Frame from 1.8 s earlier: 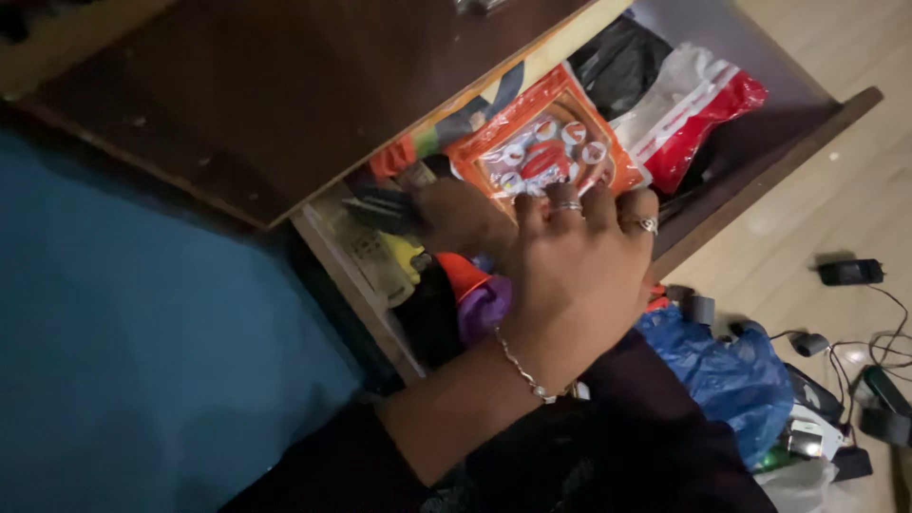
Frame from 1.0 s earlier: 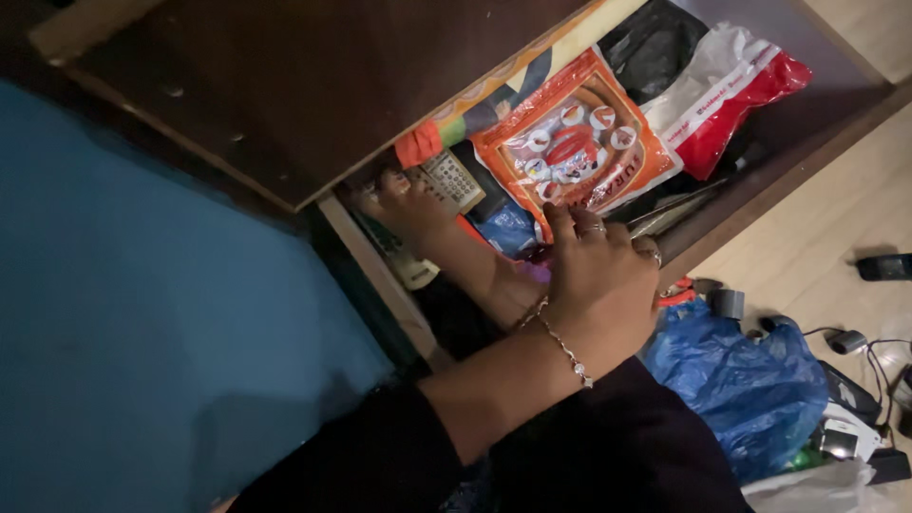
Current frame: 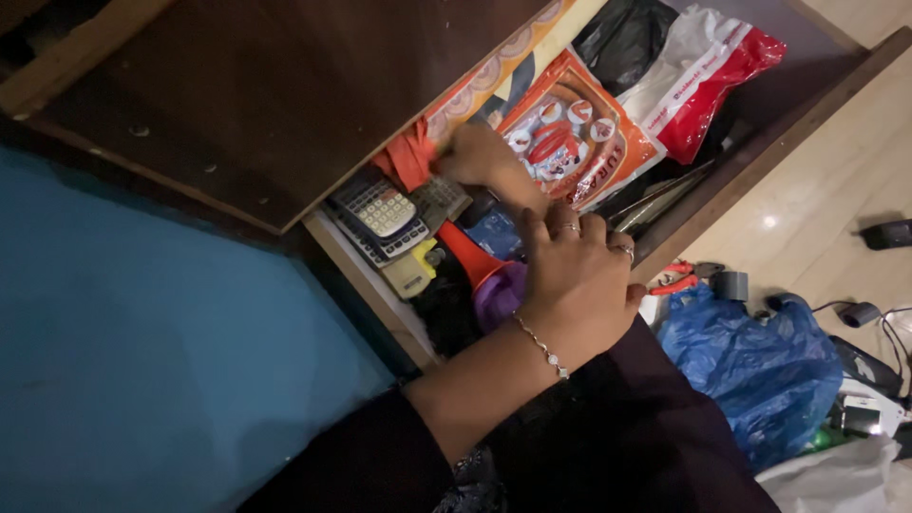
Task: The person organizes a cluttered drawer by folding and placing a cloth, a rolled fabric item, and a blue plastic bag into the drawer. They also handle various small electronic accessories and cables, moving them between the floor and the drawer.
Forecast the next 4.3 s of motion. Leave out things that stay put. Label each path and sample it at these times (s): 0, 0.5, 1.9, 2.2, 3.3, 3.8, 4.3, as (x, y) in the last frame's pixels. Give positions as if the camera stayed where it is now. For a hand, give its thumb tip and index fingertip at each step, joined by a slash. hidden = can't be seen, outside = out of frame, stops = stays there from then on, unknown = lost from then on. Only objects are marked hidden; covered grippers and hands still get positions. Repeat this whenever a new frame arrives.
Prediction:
orange and cream patterned cloth bag: (477, 93) (499, 82) (807, 402) stops
left hand: (638, 292)/(611, 246) (644, 310)/(620, 267) (643, 370)/(668, 285) (622, 374)/(643, 303) unknown
right hand: (446, 177)/(447, 155) (461, 135)/(472, 114) (833, 337)/(861, 319) (853, 500)/(858, 483) outside outside outside

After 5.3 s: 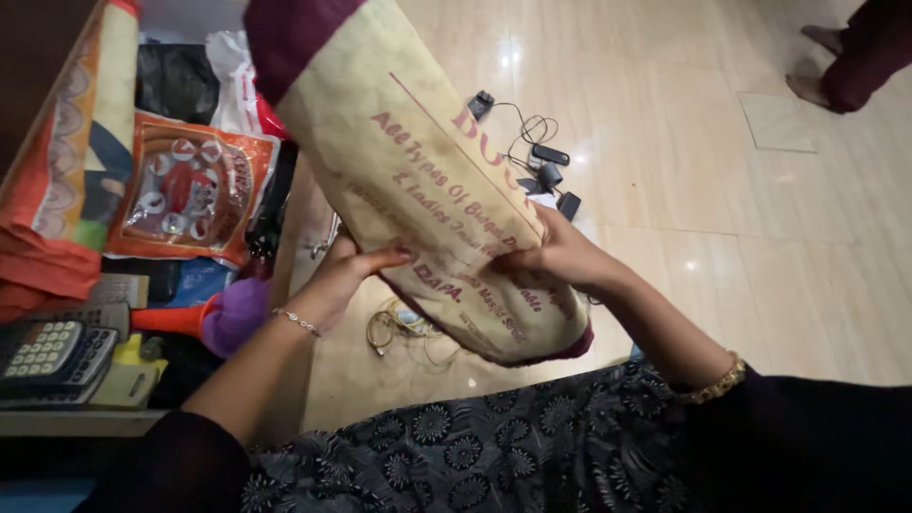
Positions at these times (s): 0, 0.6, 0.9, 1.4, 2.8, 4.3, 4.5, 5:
cream and maroon cloth bag: (420, 192) (426, 267) (444, 196) (459, 156) (418, 274) (423, 268) (420, 274) (408, 261)
left hand: (403, 258)/(401, 230) (374, 262)/(369, 244) (369, 270)/(339, 237) (391, 265)/(398, 203) (394, 294)/(393, 280) (388, 312)/(357, 265) (381, 293)/(349, 259) (377, 291)/(357, 277)
right hand: (500, 264)/(491, 218) (472, 239)/(445, 228) (494, 205)/(515, 148) (479, 219)/(463, 190) (464, 256)/(451, 201) (479, 242)/(480, 202) (471, 249)/(471, 201) (463, 244)/(454, 192)

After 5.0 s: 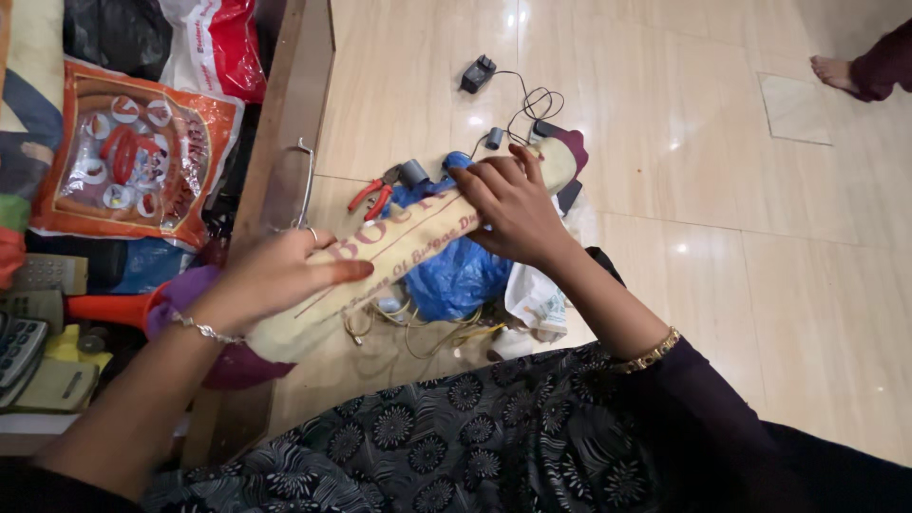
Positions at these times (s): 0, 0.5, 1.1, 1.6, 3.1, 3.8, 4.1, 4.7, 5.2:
cream and maroon cloth bag: (406, 245) (409, 225) (400, 245) (413, 243) (401, 240) (287, 90) (229, 68) (90, 48) (41, 72)
left hand: (370, 273)/(348, 257) (349, 262)/(324, 209) (356, 267)/(328, 246) (364, 300)/(334, 216) (346, 307)/(313, 232) (245, 191)/(203, 159) (161, 180)/(134, 133) (168, 214)/(124, 159) (166, 214)/(139, 167)
right hand: (461, 229)/(457, 173) (482, 216)/(484, 162) (458, 234)/(454, 162) (476, 237)/(465, 179) (483, 224)/(480, 164) (412, 112)/(447, 65) (254, 85)/(263, 77) (120, 107)/(118, 97) (46, 103)/(51, 80)

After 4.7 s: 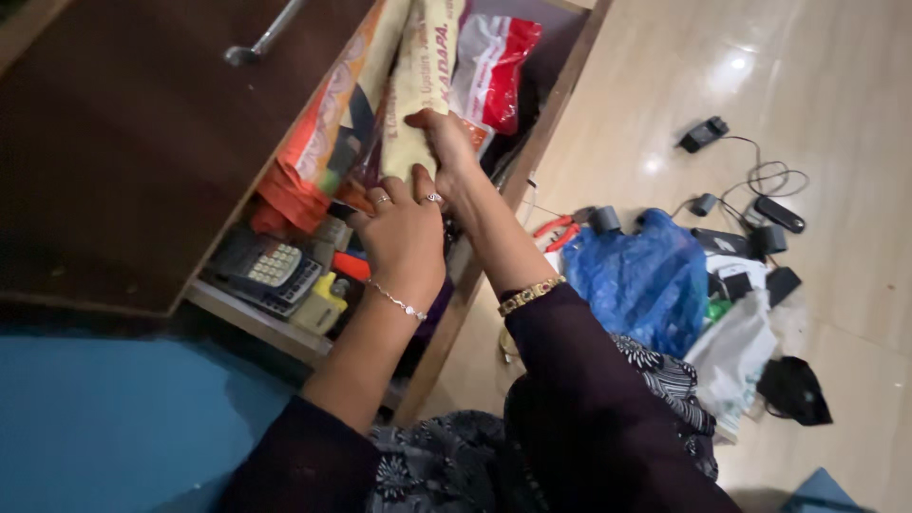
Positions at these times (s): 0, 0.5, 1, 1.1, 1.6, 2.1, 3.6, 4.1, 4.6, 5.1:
cream and maroon cloth bag: (425, 78) (364, 84) (365, 90) (366, 90) (378, 82) (368, 90) (367, 121) stops
red-handled pliers: (560, 229) (560, 229) (560, 229) (560, 229) (560, 229) (560, 229) (560, 229) (550, 219) (563, 201) (626, 221)
left hand: (425, 218)/(413, 167) (431, 220)/(423, 178) (432, 229)/(433, 194) (431, 231)/(434, 197) (434, 236)/(439, 233) (447, 230)/(456, 206) (491, 275)/(515, 224) (493, 267)/(514, 221) (489, 266)/(506, 226) (489, 256)/(503, 225)
right hand: (411, 120)/(408, 111) (354, 104)/(359, 86) (345, 114)/(346, 107) (345, 113)/(355, 106) (347, 115)/(379, 79) (349, 130)/(382, 90) (556, 259)/(554, 255) (530, 247)/(528, 238) (558, 222)/(557, 219) (626, 205)/(635, 209)

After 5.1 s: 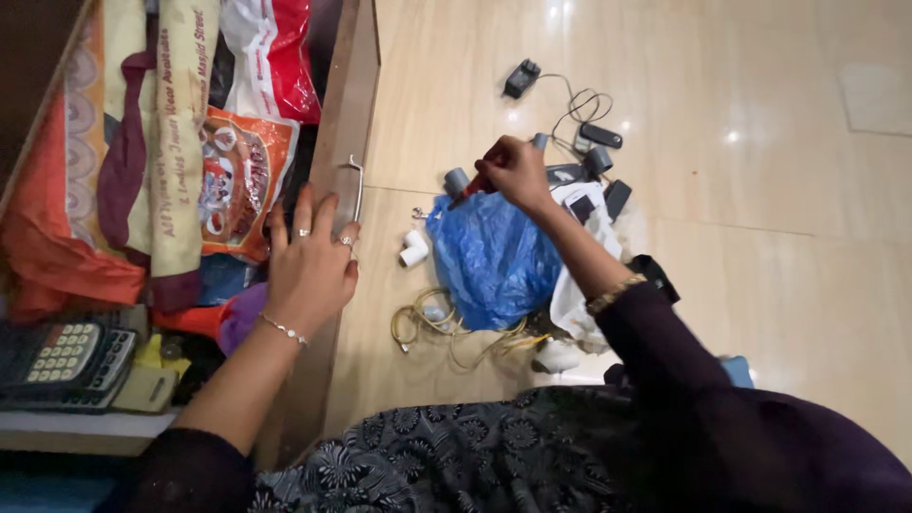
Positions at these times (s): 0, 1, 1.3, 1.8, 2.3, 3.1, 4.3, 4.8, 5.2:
red-handled pliers: (480, 180) (339, 192) (286, 191) (269, 194) (258, 199) (225, 207) (239, 253) (233, 235) (191, 252)
left hand: (352, 262)/(355, 226) (343, 204)/(338, 194) (287, 195)/(281, 190) (278, 197)/(275, 190) (271, 205)/(265, 193) (238, 228)/(228, 217) (247, 285)/(235, 264) (244, 275)/(243, 272) (262, 202)/(256, 194)
right hand: (480, 162)/(490, 163) (531, 345)/(523, 302) (608, 406)/(616, 352) (701, 347)/(707, 312) (685, 120)/(699, 78) (269, 248)/(273, 233) (280, 251)/(278, 238) (287, 249)/(278, 230) (442, 222)/(448, 186)

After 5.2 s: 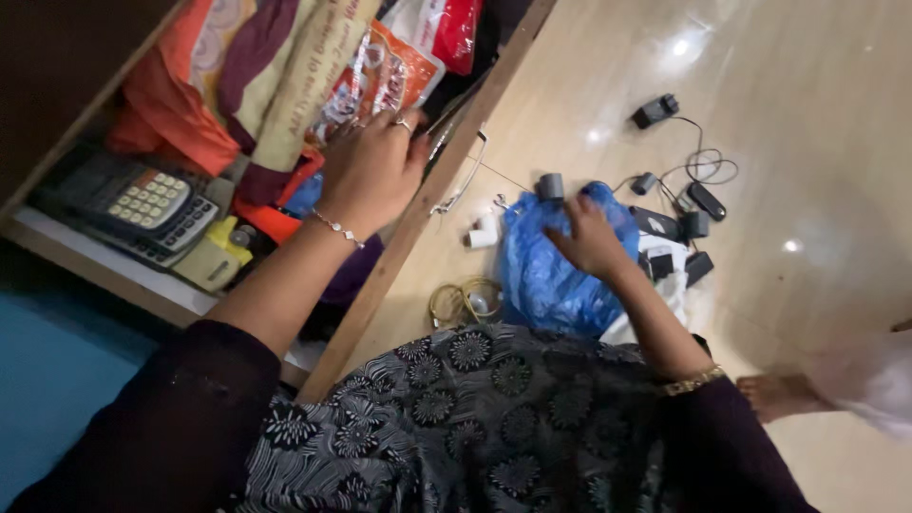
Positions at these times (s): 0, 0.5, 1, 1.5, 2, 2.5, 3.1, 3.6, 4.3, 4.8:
blue plastic bag: (563, 271) (564, 251) (550, 239) (547, 168) (565, 111) (512, 181) (593, 182) (555, 176) (521, 242) (542, 146)
left hand: (423, 142)/(418, 131) (462, 202)/(484, 141) (466, 205)/(490, 139) (472, 206)/(503, 151) (471, 203)/(498, 163) (483, 139)/(461, 77) (461, 252)/(463, 218) (473, 216)/(481, 198) (451, 257)/(451, 246) (487, 204)/(474, 129)
right hand: (545, 229)/(564, 198) (569, 285)/(604, 270) (561, 278)/(567, 271) (608, 173)/(625, 153) (623, 175)/(637, 141) (553, 261)/(541, 245) (606, 258)/(627, 246) (601, 220)/(605, 199) (575, 259)/(563, 209) (642, 163)/(636, 163)

